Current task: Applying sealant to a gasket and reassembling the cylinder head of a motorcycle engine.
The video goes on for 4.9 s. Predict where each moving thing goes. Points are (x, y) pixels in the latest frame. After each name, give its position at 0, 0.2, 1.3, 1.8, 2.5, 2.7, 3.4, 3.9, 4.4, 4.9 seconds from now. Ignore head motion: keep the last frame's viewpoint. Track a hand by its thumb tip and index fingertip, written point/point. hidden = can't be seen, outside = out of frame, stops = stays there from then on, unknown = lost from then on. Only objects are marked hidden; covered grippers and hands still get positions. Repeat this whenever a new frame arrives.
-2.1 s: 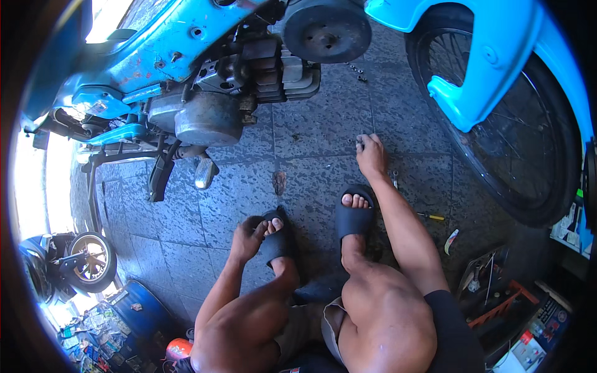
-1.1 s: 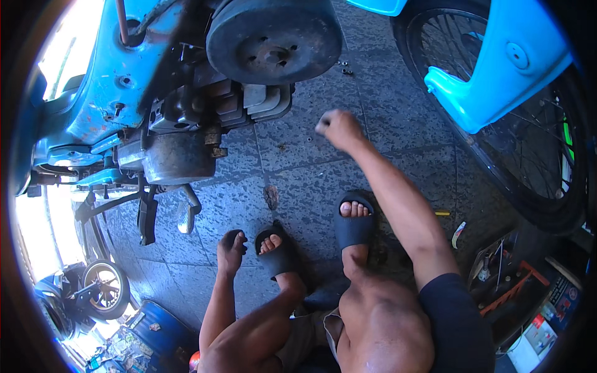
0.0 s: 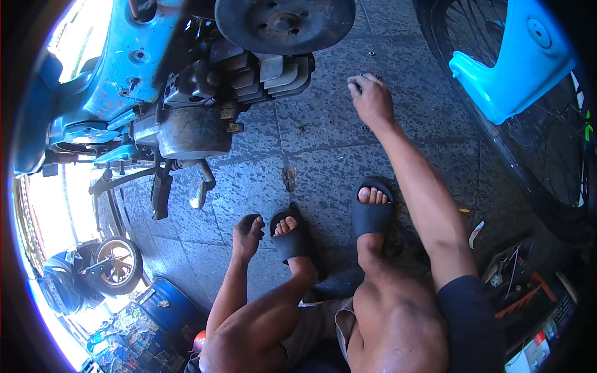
small metal washer: hidden hidden hidden hidden (343, 130) (335, 132) (303, 81) hidden hidden hidden
left hand: (259, 217)/(259, 217) (259, 217)/(260, 217) (260, 217)/(259, 218) (257, 225)/(251, 221) (257, 225)/(252, 222) (257, 226)/(251, 223) (255, 229)/(249, 224) (249, 217)/(244, 212) (309, 215)/(307, 202) (72, 104)/(84, 89)
right hand: (353, 85)/(353, 79) (360, 115)/(362, 113) (346, 152)/(347, 149) (351, 141)/(354, 138) (345, 131)/(347, 128) (336, 136)/(337, 133) (307, 78)/(295, 73) (313, 78)/(303, 74) (463, 202)/(462, 192) (442, 224)/(445, 200)

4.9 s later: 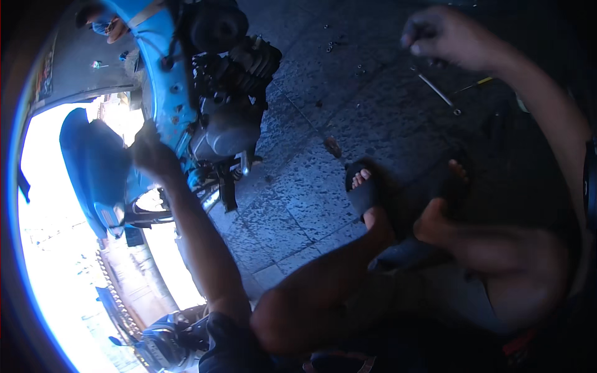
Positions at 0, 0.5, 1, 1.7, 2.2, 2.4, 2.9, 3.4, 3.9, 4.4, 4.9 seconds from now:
left hand: (147, 128)/(152, 124) (137, 131)/(116, 132) (114, 122)/(119, 116) (124, 128)/(111, 128) (117, 132)/(111, 129) (126, 128)/(121, 128) (120, 131)/(112, 134) (116, 148)/(124, 144) (117, 141)/(129, 133) (118, 142)/(127, 134) (119, 135)/(123, 129)
right hand: (411, 60)/(401, 49) (316, 94)/(315, 95) (288, 79)/(286, 79) (274, 73)/(272, 72) (271, 72)/(268, 72) (271, 73)/(269, 71) (296, 122)/(300, 124) (367, 88)/(374, 89) (362, 72)/(364, 73) (321, 85)/(323, 86) (274, 90)/(275, 83)

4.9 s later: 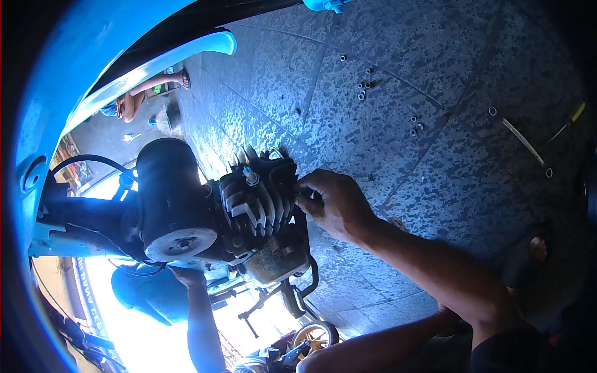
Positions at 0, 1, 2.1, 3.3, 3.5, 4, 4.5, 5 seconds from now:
small steel nut: (361, 97) (361, 97) (360, 97) (364, 113) stops
left hand: (164, 263)/(166, 246) (167, 262)/(167, 248) (174, 258)/(174, 249) (186, 252)/(174, 250) (178, 255)/(176, 248) (180, 255)/(177, 251) (173, 260)/(179, 251) (175, 260)/(180, 253)
right hand: (299, 201)/(298, 189) (263, 158)/(264, 160) (374, 111)/(363, 100) (403, 109)/(408, 108) (378, 132)/(390, 131) (381, 85)/(384, 77) (363, 110)/(367, 105) (366, 112)/(364, 105)

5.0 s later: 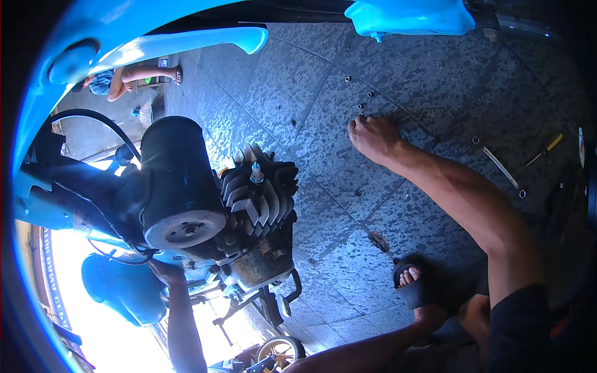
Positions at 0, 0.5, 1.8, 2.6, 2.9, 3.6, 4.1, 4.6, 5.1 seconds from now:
small steel nut: (360, 132) (360, 132) hidden hidden (260, 169) hidden hidden hidden hidden
small steel nut: (361, 116) (283, 139) hidden hidden hidden hidden hidden hidden hidden
small steel nut: (410, 148) (410, 148) (410, 148) (410, 148) (410, 148) (410, 148) (410, 148) (346, 139) (253, 134)
left hand: (149, 255)/(154, 249) (147, 257)/(155, 249) (158, 252)/(152, 244) (146, 258)/(155, 247) (153, 257)/(154, 247) (160, 248)/(149, 245) (163, 248)/(150, 244) (168, 249)/(156, 246) (149, 257)/(148, 246)
right hand: (361, 132)/(359, 126) (284, 149)/(295, 146) (340, 129)/(341, 132) (357, 115)/(361, 117) (273, 175)/(272, 166) (259, 189)/(262, 177) (265, 191)/(268, 181) (413, 149)/(416, 142) (242, 153)/(246, 150)

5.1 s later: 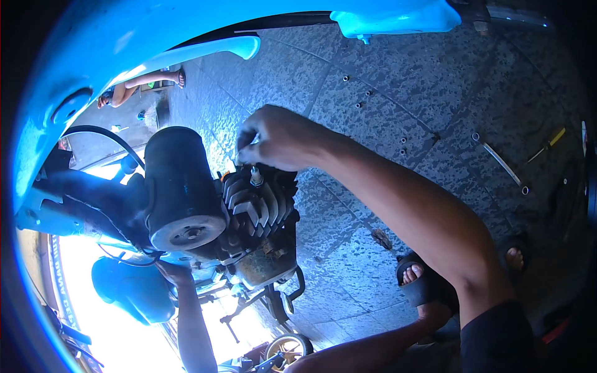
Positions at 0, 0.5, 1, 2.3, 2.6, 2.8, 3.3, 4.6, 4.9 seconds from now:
small steel nut: (404, 140) (404, 140) hidden hidden hidden (396, 153) (367, 162) hidden hidden
left hand: (158, 257)/(157, 246) (172, 250)/(159, 246) (172, 253)/(155, 249) (169, 251)/(160, 250) (160, 260)/(166, 250) (170, 254)/(162, 250) (168, 253)/(156, 250) (171, 252)/(154, 249) (159, 258)/(158, 249)
right hand: (245, 157)/(249, 153) (248, 165)/(246, 159) (252, 162)/(248, 155) (411, 141)/(407, 142) (411, 152)/(410, 146) (400, 155)/(398, 150) (369, 163)/(369, 158) (289, 189)/(281, 184) (290, 188)/(287, 183)

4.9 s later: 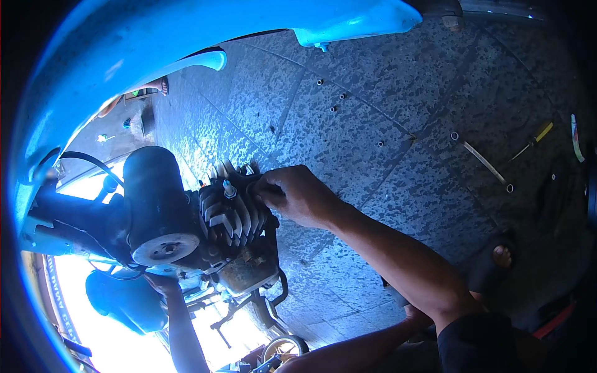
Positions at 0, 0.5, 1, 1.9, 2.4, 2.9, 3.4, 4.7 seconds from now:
left hand: (147, 270)/(146, 261) (162, 261)/(144, 260) (159, 261)/(145, 260) (160, 263)/(142, 260) (158, 263)/(141, 260) (153, 264)/(145, 261) (152, 267)/(143, 264) (162, 261)/(145, 262)
right hand: (263, 198)/(260, 192) (260, 197)/(257, 192) (264, 199)/(263, 197) (276, 196)/(266, 191) (266, 201)/(257, 192) (274, 191)/(270, 184) (315, 76)/(316, 78) (343, 97)/(347, 97)

